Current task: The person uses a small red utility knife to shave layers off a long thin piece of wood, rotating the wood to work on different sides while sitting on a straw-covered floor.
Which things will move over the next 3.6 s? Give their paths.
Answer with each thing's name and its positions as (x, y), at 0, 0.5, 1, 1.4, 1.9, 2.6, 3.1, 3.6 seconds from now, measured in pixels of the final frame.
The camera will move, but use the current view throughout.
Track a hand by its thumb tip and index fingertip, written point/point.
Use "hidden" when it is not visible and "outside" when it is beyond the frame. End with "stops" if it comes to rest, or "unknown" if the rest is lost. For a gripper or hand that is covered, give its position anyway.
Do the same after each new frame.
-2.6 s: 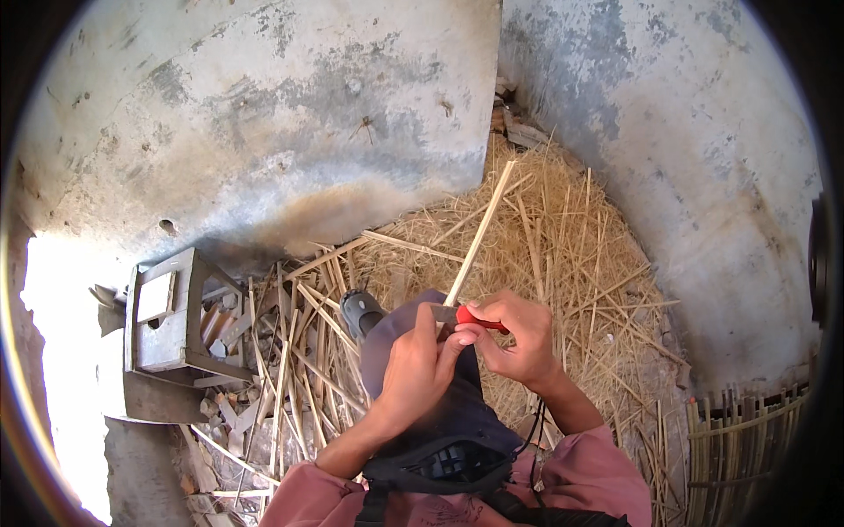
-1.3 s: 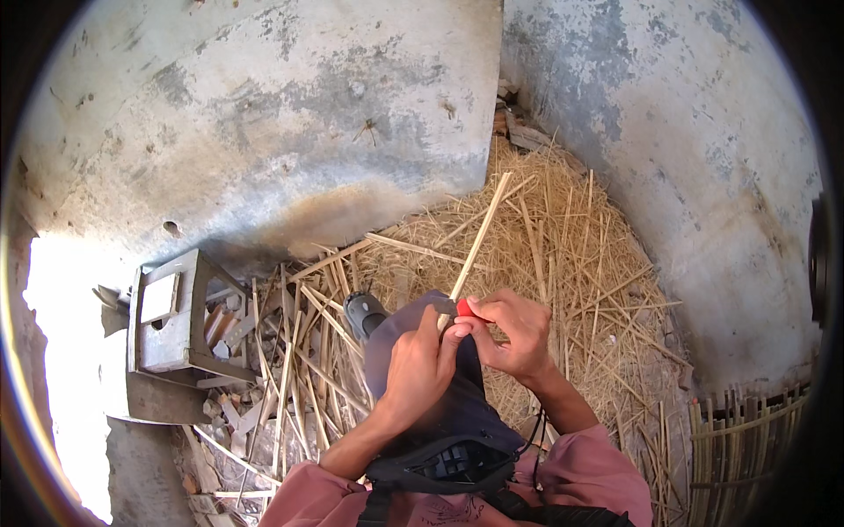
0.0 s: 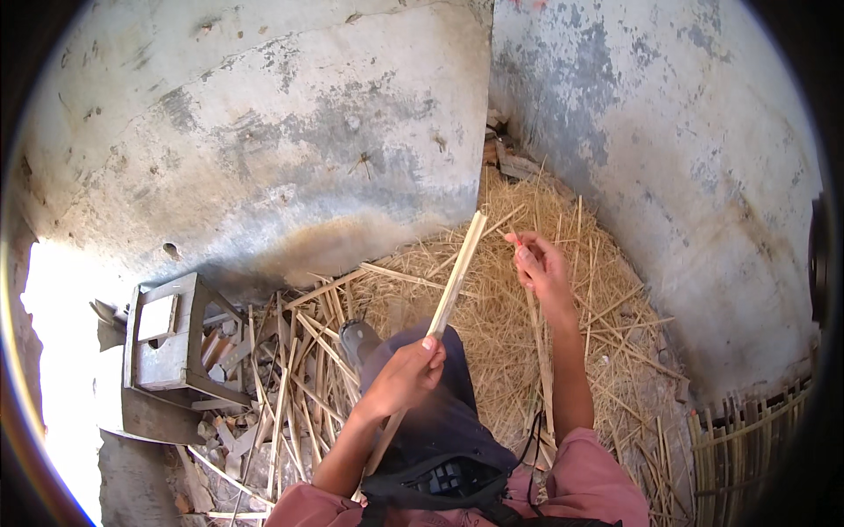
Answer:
long thin wooden strip: (440, 316) (440, 323) (434, 327) (435, 317) (437, 316) (430, 330) (438, 313) (443, 294)
red utility knife: (524, 253) (526, 236) (520, 220) (517, 211) (525, 206) (521, 217) (497, 267) (499, 296)
left hand: (429, 333)/(433, 368) (428, 338)/(435, 370) (427, 338)/(433, 367) (430, 339)/(432, 363) (434, 339)/(428, 353) (434, 347)/(442, 360) (434, 345)/(444, 359) (438, 335)/(442, 351)
right hand: (515, 247)/(506, 239) (496, 225)/(486, 207) (480, 218)/(477, 208) (477, 216)/(478, 207) (481, 206)/(483, 199) (477, 201)/(469, 201) (490, 276)/(493, 247) (478, 308)/(488, 280)

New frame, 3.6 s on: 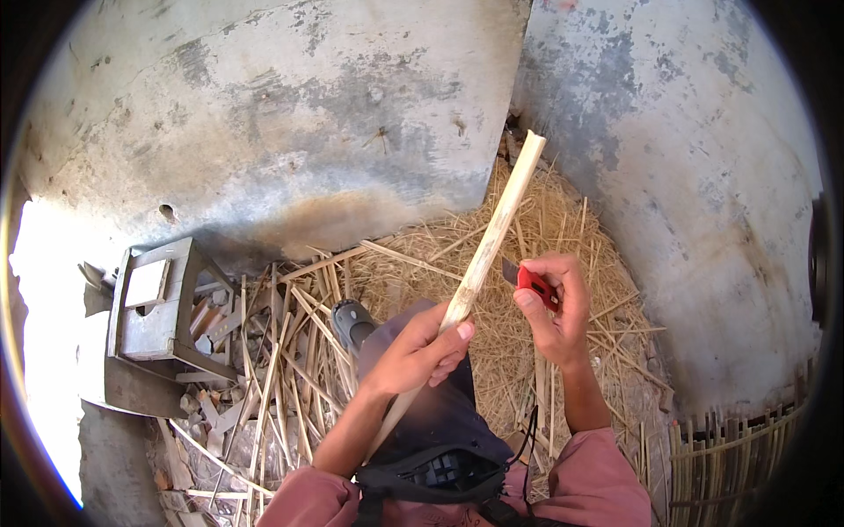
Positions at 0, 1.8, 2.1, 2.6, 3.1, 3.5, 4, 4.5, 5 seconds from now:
long thin wooden strip: (475, 277) (466, 236) (467, 239) (464, 237) (464, 239) (464, 253) (479, 258) (467, 238) (469, 235)
red utility knife: (533, 283) (464, 312) (466, 313) (464, 309) (471, 293) (494, 243) (536, 224) (492, 286) (468, 304)
left hand: (467, 319)/(467, 336) (467, 342)/(439, 304) (459, 333)/(442, 316) (458, 327)/(440, 316) (454, 324)/(432, 323) (451, 335)/(427, 333) (453, 346)/(437, 353) (454, 319)/(441, 318) (460, 321)/(447, 309)
right hand: (511, 294)/(524, 267) (444, 325)/(456, 304) (447, 326)/(459, 307) (445, 317)/(458, 299) (451, 298)/(464, 285) (481, 248)/(489, 240) (535, 217)/(521, 211) (473, 295)/(479, 278) (451, 315)/(460, 297)

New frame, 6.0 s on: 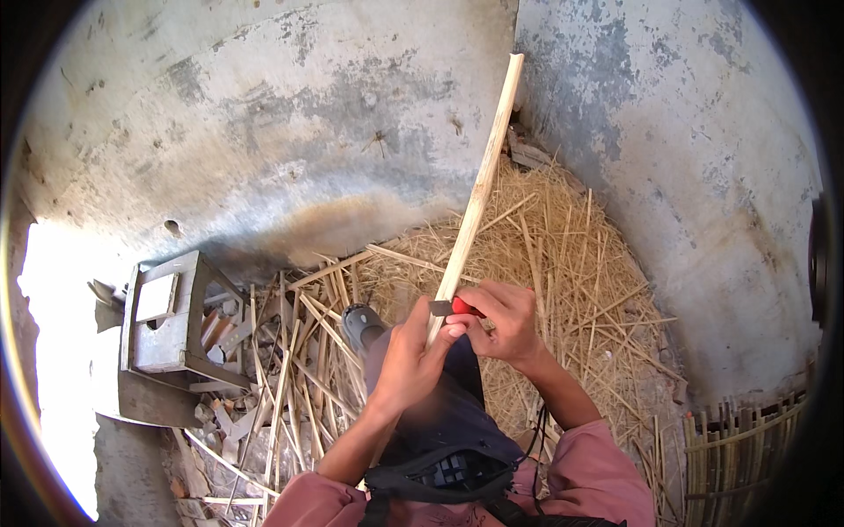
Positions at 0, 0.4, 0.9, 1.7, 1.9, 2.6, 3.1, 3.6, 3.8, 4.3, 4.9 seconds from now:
long thin wooden strip: (466, 237) (455, 241) (480, 264) (466, 245) (480, 252) (472, 248) (491, 225) (500, 227) (491, 217) (481, 198) (477, 203)
red utility knife: (464, 308) (460, 299) (567, 183) (516, 263) (505, 270) (516, 249) (548, 216) (553, 219) (543, 219) (458, 312) (445, 329)
left hand: (463, 322)/(446, 316) (456, 324)/(441, 316) (448, 361)/(431, 358) (456, 326)/(441, 309) (461, 334)/(450, 307) (424, 376)/(422, 349) (423, 384)/(424, 362) (423, 374)/(427, 349) (413, 366)/(423, 355) (435, 352)/(415, 315) (434, 341)/(412, 319)
right hand: (449, 315)/(459, 296) (444, 308)/(457, 290) (554, 175)/(546, 180) (498, 264)/(487, 254) (472, 277)/(464, 264) (476, 248)/(467, 233) (507, 203)/(499, 192) (514, 206)/(506, 191) (504, 209)/(500, 191) (440, 323)/(446, 304) (431, 341)/(437, 317)

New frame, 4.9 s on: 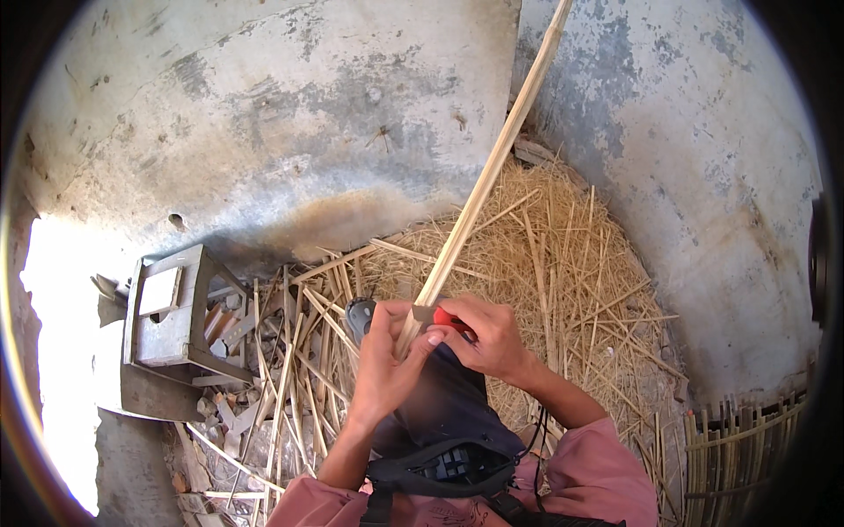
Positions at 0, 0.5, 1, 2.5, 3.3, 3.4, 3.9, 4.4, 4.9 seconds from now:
long thin wooden strip: (480, 195) (481, 194) (478, 191) (464, 187) (467, 181) (473, 185) (442, 210) (479, 225) (498, 218)
red utility knife: (448, 319) (446, 318) (445, 314) (440, 323) (445, 313) (461, 279) (474, 208) (543, 233) (526, 235)
left hand: (437, 330)/(416, 309) (435, 329)/(417, 313) (432, 322)/(413, 317) (434, 332)/(410, 323) (437, 335)/(415, 324) (431, 347)/(408, 343) (403, 355)/(387, 355) (396, 378)/(392, 386) (394, 362)/(399, 374)
right hand: (435, 330)/(440, 306) (434, 332)/(439, 307) (432, 327)/(440, 306) (432, 333)/(436, 319) (438, 319)/(442, 304) (454, 286)/(460, 274) (465, 216)/(468, 207) (538, 187)/(518, 192) (501, 224)/(482, 217)

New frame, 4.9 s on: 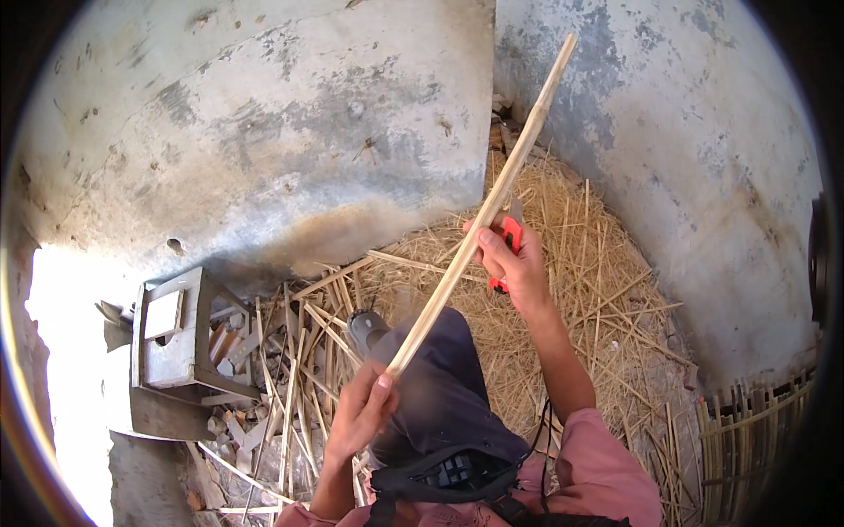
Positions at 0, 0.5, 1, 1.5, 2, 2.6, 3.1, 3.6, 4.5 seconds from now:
long thin wooden strip: (480, 224) (496, 215) (458, 190) (469, 188) (455, 188) (452, 192) (461, 196) (478, 204) (461, 195)
red utility knife: (510, 238) (541, 209) (458, 297) (439, 322) (431, 327) (428, 327) (426, 325) (429, 323) (421, 327)
left hand: (387, 374)/(394, 384) (381, 361)/(402, 367) (389, 341)/(405, 337) (403, 337)/(412, 326) (416, 336)/(404, 317) (415, 333)/(392, 314) (412, 331)/(389, 324) (417, 328)/(388, 342) (409, 331)/(391, 343)
right hand: (483, 229)/(464, 224) (517, 196)/(497, 188) (440, 308)/(444, 286) (422, 335)/(430, 310) (419, 343)/(425, 317) (422, 341)/(417, 311) stops

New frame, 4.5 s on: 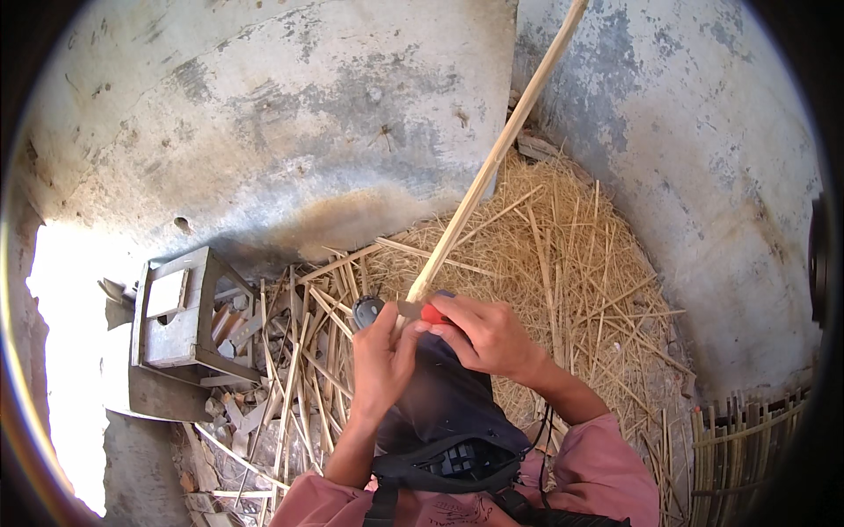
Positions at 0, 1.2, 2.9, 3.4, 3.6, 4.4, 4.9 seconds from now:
long thin wooden strip: (480, 184) (497, 173) (500, 177) (484, 177) (489, 177) (486, 171) (482, 180)
red utility knife: (434, 314) (446, 287) (441, 315) (439, 317) (438, 318) (438, 315) (431, 323)
right hand: (435, 328)/(432, 299) (443, 300)/(443, 269) (426, 328)/(437, 310) (426, 329)/(437, 313) (425, 333)/(436, 315) (424, 331)/(434, 311) (437, 333)/(429, 317)

